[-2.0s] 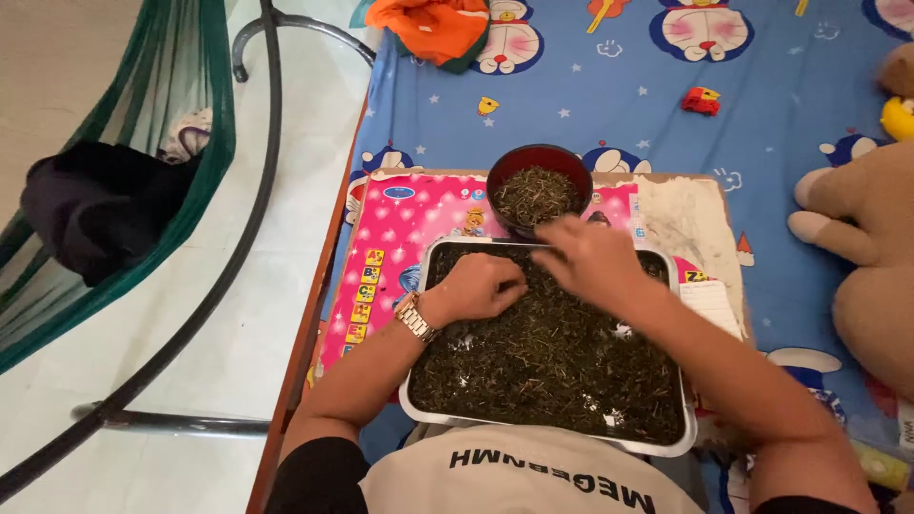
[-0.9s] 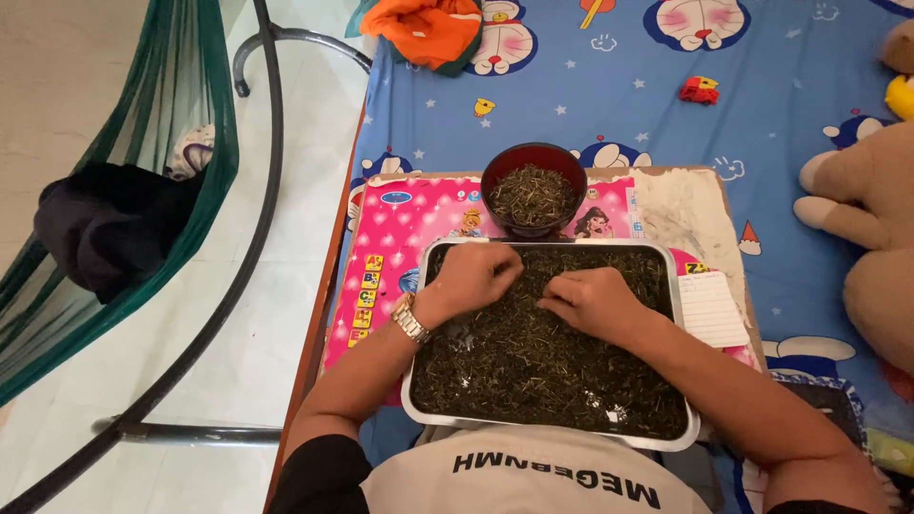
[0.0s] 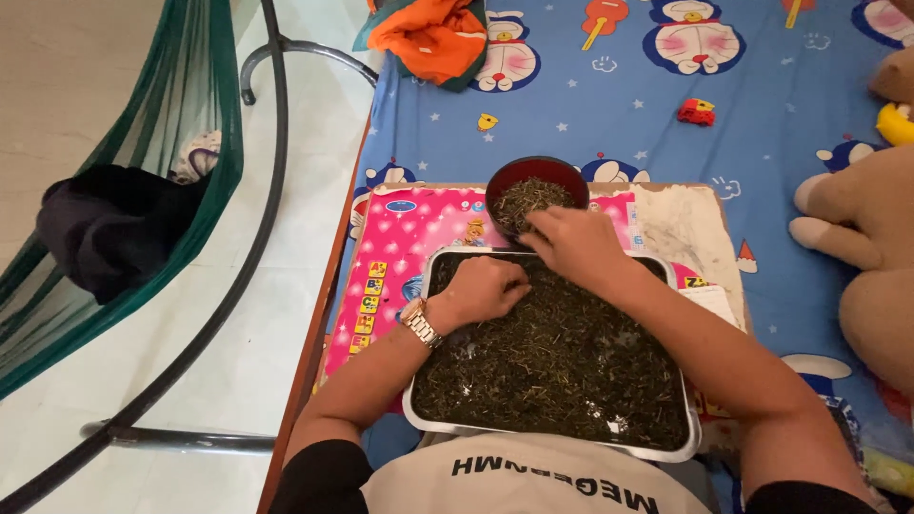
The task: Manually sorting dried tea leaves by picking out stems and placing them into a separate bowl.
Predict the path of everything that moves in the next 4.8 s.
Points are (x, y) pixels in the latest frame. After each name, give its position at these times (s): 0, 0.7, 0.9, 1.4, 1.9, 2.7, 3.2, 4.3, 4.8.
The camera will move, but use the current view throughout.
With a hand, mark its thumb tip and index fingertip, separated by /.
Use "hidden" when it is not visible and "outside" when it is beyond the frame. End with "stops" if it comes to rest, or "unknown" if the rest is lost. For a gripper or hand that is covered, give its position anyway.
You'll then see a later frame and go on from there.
dried tea stem: hidden hidden hidden (525, 292) (537, 213) hidden hidden hidden hidden
left hand: (525, 289)/(524, 283) (520, 296)/(520, 291) (517, 298)/(518, 292) (523, 296)/(516, 291) (540, 224)/(535, 210) (524, 308)/(522, 301) (525, 304)/(528, 294) (531, 316)/(534, 307) (526, 310)/(529, 307)
right hand: (524, 240)/(529, 226) (550, 312)/(552, 304) (551, 307)/(554, 300) (552, 300)/(554, 301) (545, 316)/(548, 304) (554, 289)/(559, 286) (556, 307)/(557, 287) (559, 314)/(559, 312) (559, 313)/(556, 313)

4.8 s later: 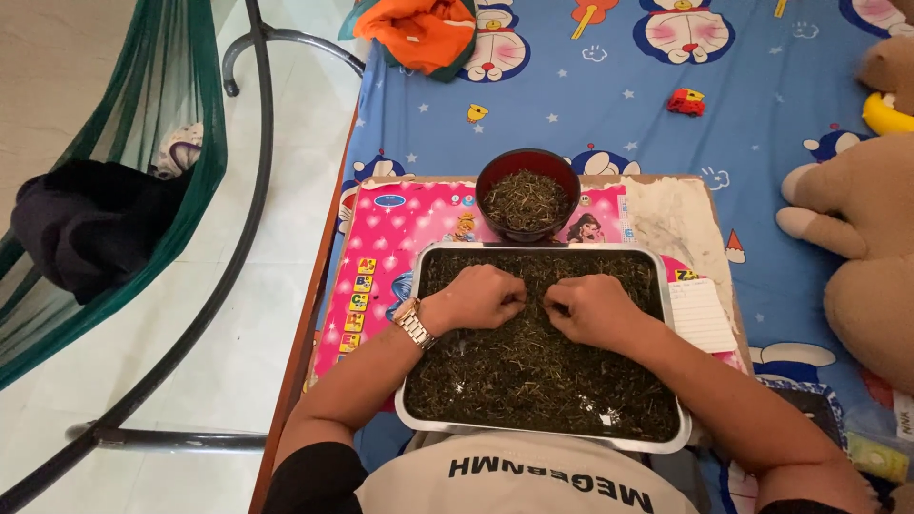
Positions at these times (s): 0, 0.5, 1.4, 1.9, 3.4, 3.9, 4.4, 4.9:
dried tea stem: (547, 303) (529, 205) hidden hidden hidden hidden hidden hidden
dried tea stem: hidden hidden hidden hidden hidden (514, 276) (541, 187) hidden
left hand: (519, 305)/(522, 302) (521, 300)/(520, 297) (511, 282)/(506, 272) (504, 291)/(505, 284) (507, 287)/(513, 285) (509, 283)/(511, 276) (537, 190)/(539, 184) (516, 279)/(514, 270)
right hand: (553, 308)/(550, 308) (533, 211)/(534, 203) (544, 298)/(546, 292) (548, 285)/(540, 277) (548, 273)/(545, 272) (541, 249)/(537, 233) (542, 289)/(540, 267) (546, 301)/(552, 289)

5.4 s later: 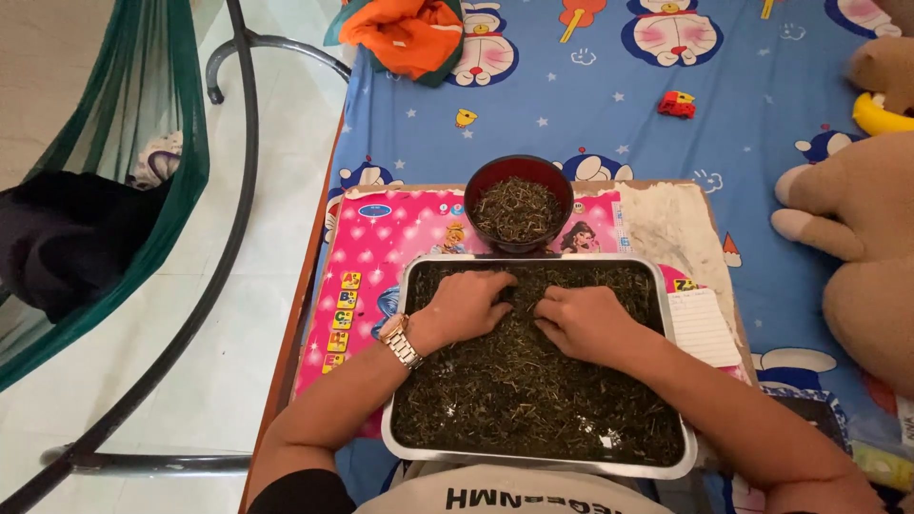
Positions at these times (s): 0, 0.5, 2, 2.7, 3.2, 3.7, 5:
left hand: (507, 306)/(511, 282) (502, 309)/(500, 298) (504, 189)/(507, 182) (511, 314)/(509, 305) (513, 291)/(509, 284) (503, 359)/(509, 330) (509, 356)/(511, 342)
right hand: (539, 321)/(545, 320) (536, 320)/(539, 307) (535, 323)/(539, 320) (537, 306)/(544, 307) (515, 211)/(522, 195) (546, 378)/(541, 337) (528, 368)/(542, 352)

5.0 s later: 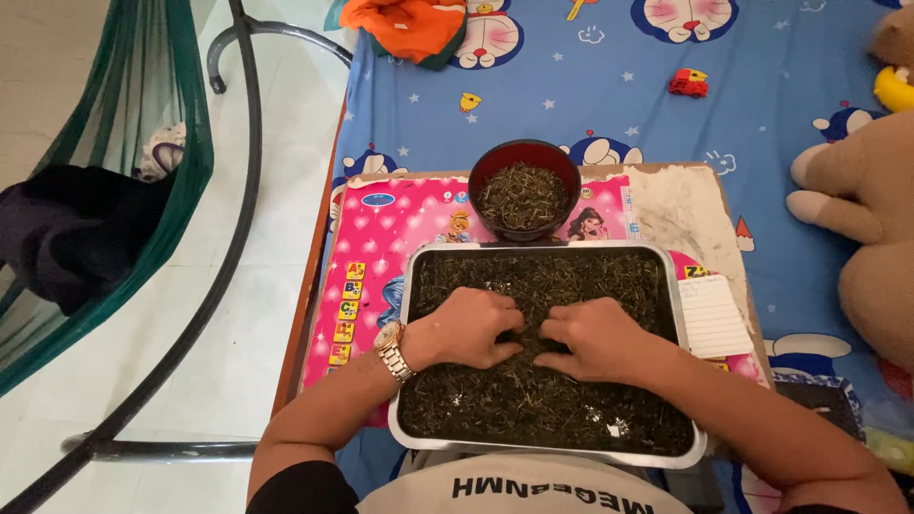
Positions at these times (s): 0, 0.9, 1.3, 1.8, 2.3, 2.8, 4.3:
left hand: (517, 346)/(519, 332) (512, 320)/(506, 316) (463, 409)/(481, 339) (504, 326)/(510, 310) (512, 282)/(508, 291) (526, 298)/(522, 302) (466, 332)/(474, 326)
right hand: (537, 357)/(550, 341) (537, 329)/(543, 327) (538, 407)/(535, 340) (547, 310)/(546, 294) (556, 299)/(556, 299) (551, 319)/(566, 324) (537, 311)/(543, 311)

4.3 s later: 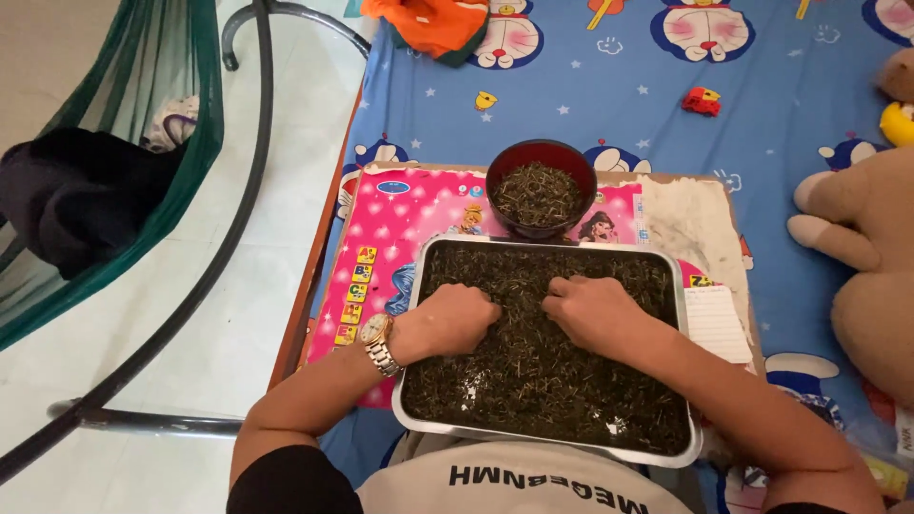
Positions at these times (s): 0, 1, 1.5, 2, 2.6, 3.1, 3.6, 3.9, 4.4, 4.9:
dried tea stem: hidden hidden hidden hidden hidden (521, 291) (533, 200) hidden hidden hidden
left hand: (478, 326)/(485, 321) (494, 335)/(494, 332) (497, 313)/(504, 315) (500, 294)/(501, 291) (494, 285)/(499, 288) (497, 298)/(497, 297) (523, 210)/(527, 194) (468, 279)/(463, 270) (496, 335)/(504, 339) (496, 327)/(492, 329)
right hand: (550, 311)/(556, 311) (540, 332)/(547, 332) (539, 341)/(545, 334) (532, 345)/(549, 333) (544, 296)/(542, 291) (536, 312)/(532, 307) (548, 315)/(554, 323) (543, 289)/(543, 296) (556, 272)/(549, 260) (559, 307)/(571, 310)

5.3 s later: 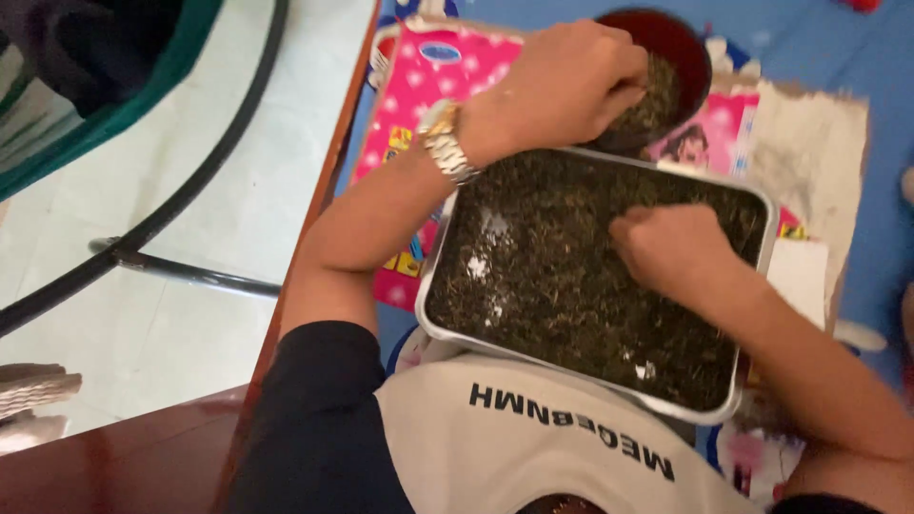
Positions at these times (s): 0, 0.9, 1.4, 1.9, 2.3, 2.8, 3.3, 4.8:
left hand: (636, 95)/(620, 101) (534, 287)/(537, 289) (532, 293)/(537, 292) unknown
right hand: (621, 240)/(639, 247) (636, 240)/(629, 233) (619, 261)/(637, 277) (621, 273)/(636, 278) (617, 252)/(630, 262) (600, 239)/(601, 237) (602, 248)/(604, 241) (595, 269)/(618, 285)

